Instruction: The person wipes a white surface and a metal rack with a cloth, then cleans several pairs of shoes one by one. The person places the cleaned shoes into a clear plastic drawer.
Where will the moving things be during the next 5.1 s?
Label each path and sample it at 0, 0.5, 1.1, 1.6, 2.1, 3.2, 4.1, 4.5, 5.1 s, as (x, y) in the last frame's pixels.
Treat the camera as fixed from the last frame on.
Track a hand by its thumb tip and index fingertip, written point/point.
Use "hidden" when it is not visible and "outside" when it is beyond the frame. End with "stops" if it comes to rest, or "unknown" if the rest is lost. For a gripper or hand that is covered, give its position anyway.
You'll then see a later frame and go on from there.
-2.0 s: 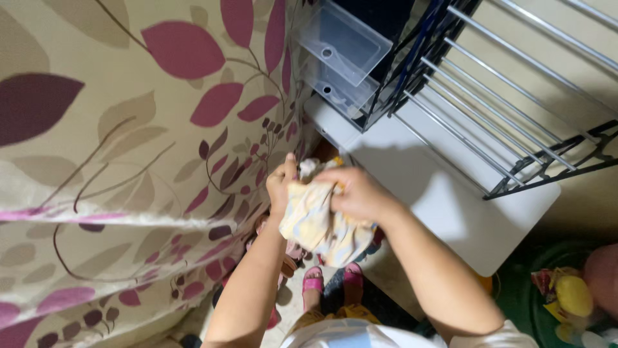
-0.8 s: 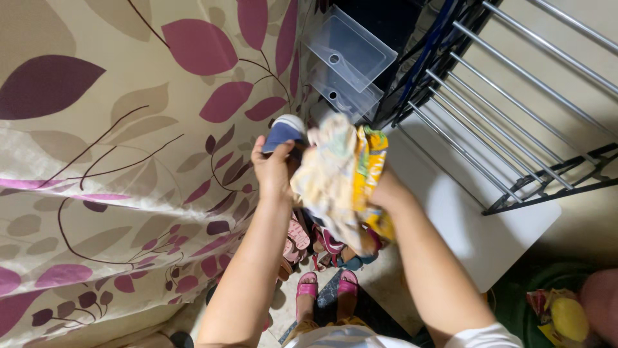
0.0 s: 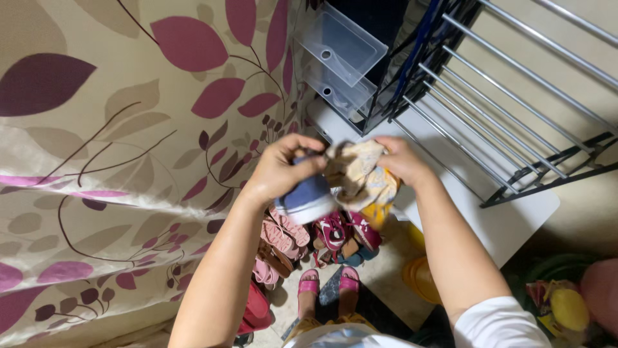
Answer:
yellow and cream patterned cloth: (362, 179) (351, 222) (373, 226) (429, 201) (433, 187) stops
blue sneaker with tan stripe: (307, 189) (280, 199) (318, 229) (344, 211) (326, 180) (352, 131) (371, 115) (358, 116) (365, 118)
left hand: (322, 163)/(319, 150) (263, 175)/(248, 166) (331, 211)/(325, 202) (342, 215)/(349, 198) (335, 216)/(341, 206) (312, 196)/(304, 178) (313, 217)/(308, 200) (311, 199)/(306, 181) (347, 152)/(345, 132)
right hand: (376, 162)/(368, 144) (340, 181)/(331, 172) (379, 204)/(374, 188) (406, 190)/(408, 173) (339, 205)/(333, 226) (354, 138)/(351, 146) (374, 127)/(372, 128) (350, 123)/(360, 117) (367, 125)/(372, 118)

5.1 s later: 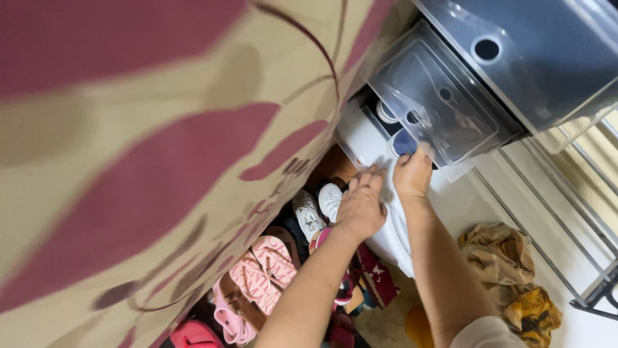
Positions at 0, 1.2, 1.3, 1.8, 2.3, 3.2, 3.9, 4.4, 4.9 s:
yellow and cream patterned cloth: (507, 280) (507, 280) (507, 280) (507, 280) (507, 280) (507, 280) (493, 283) (424, 285) (452, 267)
clear plastic drawer door: (365, 143) (378, 161) (382, 160) (407, 172) (432, 177) (477, 183) (485, 223) stops
left hand: (380, 211)/(380, 173) (407, 145)/(396, 137) (399, 153)/(385, 144) (360, 147)/(363, 142) (393, 134)/(391, 133) (401, 137)/(398, 128) (327, 279)/(327, 276) (332, 287)/(333, 286) (325, 272)/(325, 272)
right hand: (407, 154)/(417, 146) (389, 194)/(388, 178) (388, 195)/(390, 180) (406, 197)/(420, 181) (406, 181)/(421, 169) (404, 187)/(418, 174) (473, 286)/(493, 265) (422, 318)/(435, 294) (459, 276)/(501, 266)

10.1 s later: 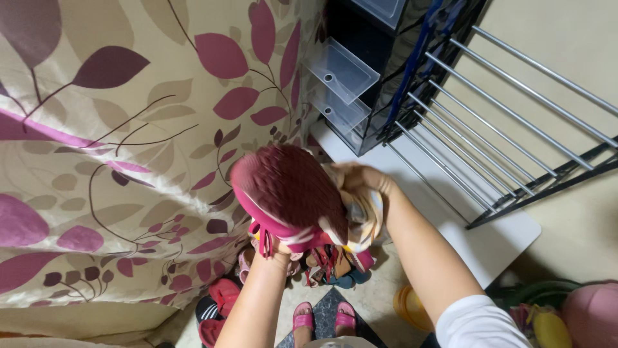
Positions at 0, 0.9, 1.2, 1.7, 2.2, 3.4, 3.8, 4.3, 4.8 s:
yellow and cream patterned cloth: (359, 208) (328, 214) (365, 222) (341, 212) (330, 207) (350, 179) (388, 189) (354, 205) (359, 189)
magenta sneaker with white logo: (288, 198) (299, 171) (296, 165) (310, 185) (290, 218) (296, 205) (283, 198) (295, 195) (302, 160)
left hand: (274, 183)/(289, 172) (281, 178)/(298, 169) (279, 178)/(292, 168) (330, 208)/(334, 201) (343, 226)/(342, 202) (333, 208)/(327, 189) (316, 207)/(310, 203) (324, 212)/(325, 210) (278, 172)/(293, 157)
right hand: (339, 184)/(325, 179) (319, 218)/(320, 196) (362, 196)/(360, 174) (340, 213)/(326, 196) (323, 217)/(318, 186) (320, 216)/(311, 190) (386, 176)/(376, 149) (351, 191)/(364, 157) (375, 156)/(366, 154)

